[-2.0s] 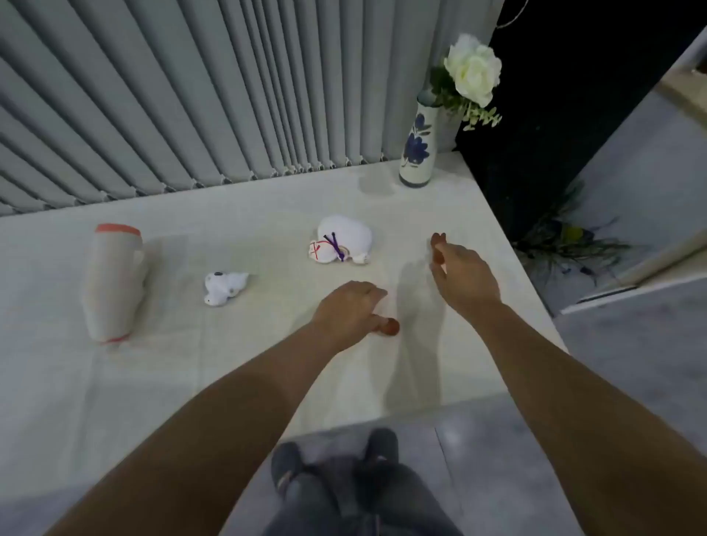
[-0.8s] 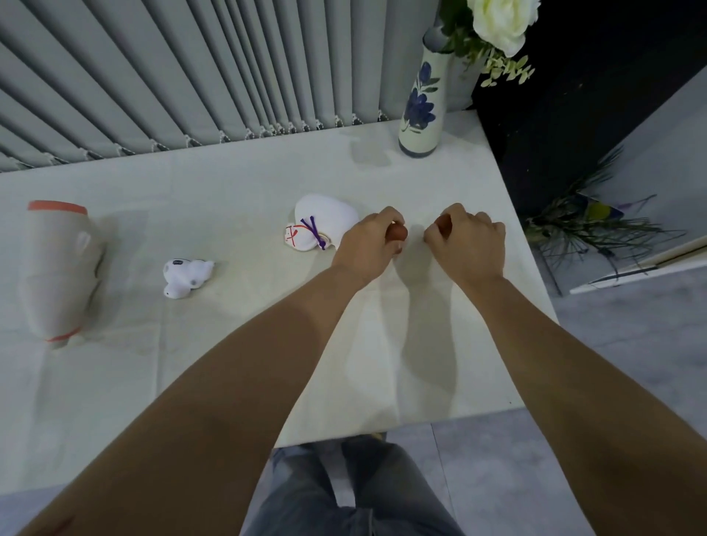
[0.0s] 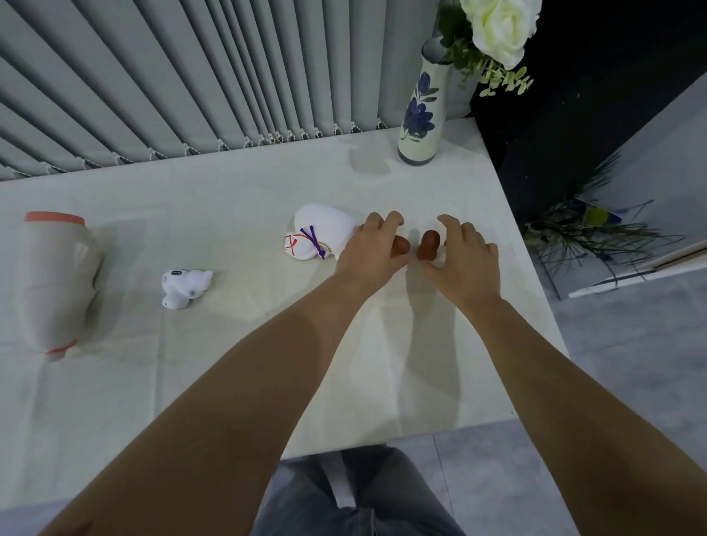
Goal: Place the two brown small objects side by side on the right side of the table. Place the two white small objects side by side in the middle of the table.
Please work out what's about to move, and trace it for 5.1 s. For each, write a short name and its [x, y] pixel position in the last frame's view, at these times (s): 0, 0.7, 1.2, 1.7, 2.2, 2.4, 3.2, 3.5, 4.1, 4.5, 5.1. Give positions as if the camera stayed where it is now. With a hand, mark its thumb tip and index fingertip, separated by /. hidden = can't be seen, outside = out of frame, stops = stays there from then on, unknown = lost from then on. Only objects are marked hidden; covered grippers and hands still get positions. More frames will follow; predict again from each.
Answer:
small brown figurine: [400, 246] [399, 215] stops
small brown figurine: [429, 245] [429, 215] stops
tiny white spotted figurine: [186, 287] [186, 287] [186, 287] [186, 287] [186, 287] [186, 287] [204, 268] [212, 260] [241, 271] [240, 271] [282, 230]
white figurine with purple cord: [319, 233] [319, 233] [319, 233] [319, 233] [319, 233] [307, 234] [316, 210] [300, 212] [299, 241] [299, 241] [327, 219]
left hand: [406, 256]/[397, 225] [396, 221]/[401, 200] [400, 228]/[402, 207] [395, 228]/[390, 192] [266, 268]/[257, 246] [220, 292]/[210, 268] [178, 298]/[181, 269] [194, 264]/[189, 246] [233, 278]/[221, 255] [231, 281]/[225, 267] [269, 237]/[267, 224]
right hand: [425, 250]/[443, 223] [425, 223]/[431, 209] [428, 223]/[432, 208] [428, 218]/[443, 190] [330, 239]/[330, 210] [319, 254]/[316, 227] [336, 230]/[325, 196] [298, 229]/[309, 204] [306, 254]/[302, 232] [314, 260]/[305, 223] [335, 235]/[335, 209]

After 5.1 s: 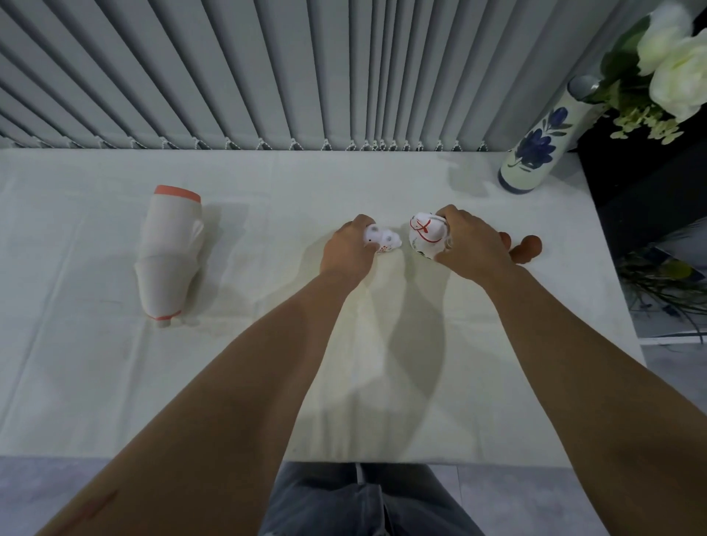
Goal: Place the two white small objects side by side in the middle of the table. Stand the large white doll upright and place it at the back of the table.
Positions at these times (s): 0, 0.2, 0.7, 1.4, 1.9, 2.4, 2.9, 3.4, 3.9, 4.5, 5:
large white ceramic doll: [169, 254] [169, 254] [169, 254] [169, 254] [169, 254] [169, 247] [175, 237] [174, 233] [154, 219] [168, 215] [183, 213]
left hand: [373, 243]/[371, 230] [374, 242]/[371, 228] [378, 242]/[376, 227] [343, 257]/[329, 230] [157, 269]/[167, 237] [142, 288]/[142, 237] [170, 286]/[164, 228] [178, 266]/[151, 213] [155, 241]/[139, 220] [156, 228]/[146, 214] [172, 245]/[162, 220]
right hand: [436, 251]/[440, 226] [443, 249]/[440, 226] [459, 243]/[444, 217] [409, 241]/[413, 198] [237, 283]/[248, 240] [141, 311]/[188, 252] [174, 295]/[199, 252] [158, 256]/[184, 224] [97, 203]/[137, 178] [181, 228]/[197, 199] [161, 266]/[190, 227]

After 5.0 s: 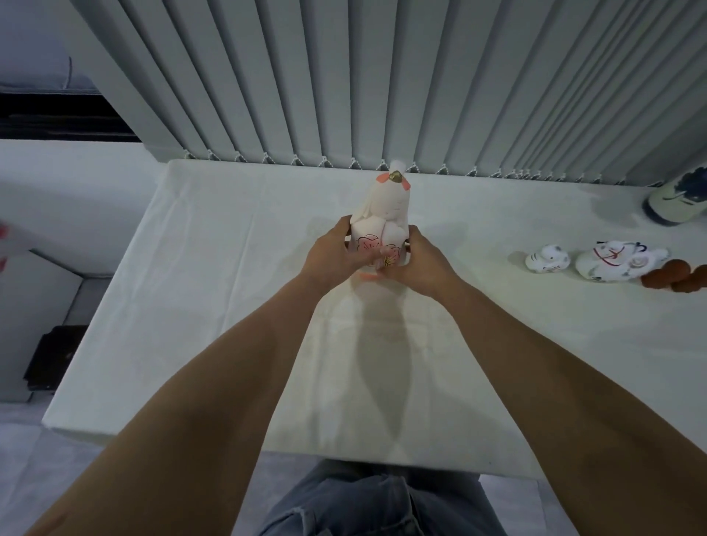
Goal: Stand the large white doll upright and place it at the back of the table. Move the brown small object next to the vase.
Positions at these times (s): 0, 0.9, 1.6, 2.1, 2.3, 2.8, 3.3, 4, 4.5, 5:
large white ceramic doll: [382, 222] [520, 211] [519, 208] [516, 201] [541, 176] [621, 152] [627, 147] [627, 141] stops
left hand: [389, 249]/[366, 227] [536, 237]/[500, 211] [516, 241]/[489, 206] [512, 233]/[492, 205] [536, 209]/[515, 176] [616, 183]/[593, 154] [621, 175]/[597, 150] [611, 176]/[587, 159] [685, 252]/[674, 228] [681, 278]/[665, 261]
right hand: [373, 268]/[391, 235] [504, 252]/[525, 231] [519, 250]/[538, 220] [505, 238]/[526, 216] [526, 215]/[551, 195] [608, 185]/[631, 169] [610, 182]/[633, 169] [631, 179]/[643, 168] outside outside/[706, 265]

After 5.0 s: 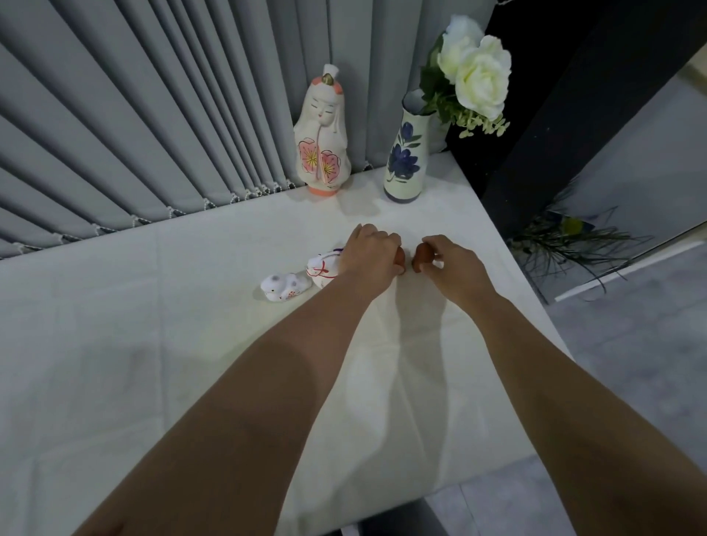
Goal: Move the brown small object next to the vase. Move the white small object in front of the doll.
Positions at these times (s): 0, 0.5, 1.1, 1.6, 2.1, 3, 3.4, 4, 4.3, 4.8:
small brown figurine: [399, 260] [397, 220] [391, 211] stops
small brown figurine: [423, 255] [428, 216] [418, 210] stops
tiny white spotted figurine: [284, 286] [284, 286] [284, 286] [284, 286] [284, 286] [284, 286] [283, 285] [287, 282] [278, 256] [292, 206]
white figurine with purple cord: [326, 269] [326, 269] [326, 269] [326, 269] [326, 269] [326, 269] [327, 270] [331, 270] [328, 244] [325, 210]
left hand: [403, 264]/[392, 249] [400, 227]/[394, 210] [397, 219]/[387, 197] [395, 212]/[388, 194] [399, 212]/[394, 196] [293, 228]/[292, 230] [273, 297]/[265, 275] [282, 289]/[275, 276] [270, 259]/[266, 245] [279, 206]/[278, 192]
right hand: [424, 261]/[425, 242] [426, 224]/[426, 217] [418, 214]/[421, 199] [416, 208]/[417, 199] [418, 209]/[420, 198] [356, 250]/[352, 216] [347, 279]/[340, 248] [349, 285]/[350, 259] [343, 261]/[347, 233] [342, 227]/[344, 195]

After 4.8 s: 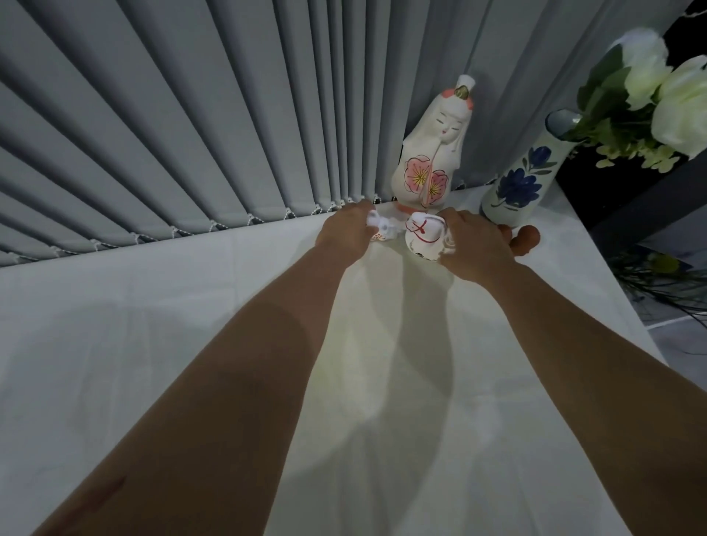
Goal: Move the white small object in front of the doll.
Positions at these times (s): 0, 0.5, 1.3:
right hand: [439, 254]/[445, 219] [453, 246]/[449, 218] [450, 245]/[447, 214]

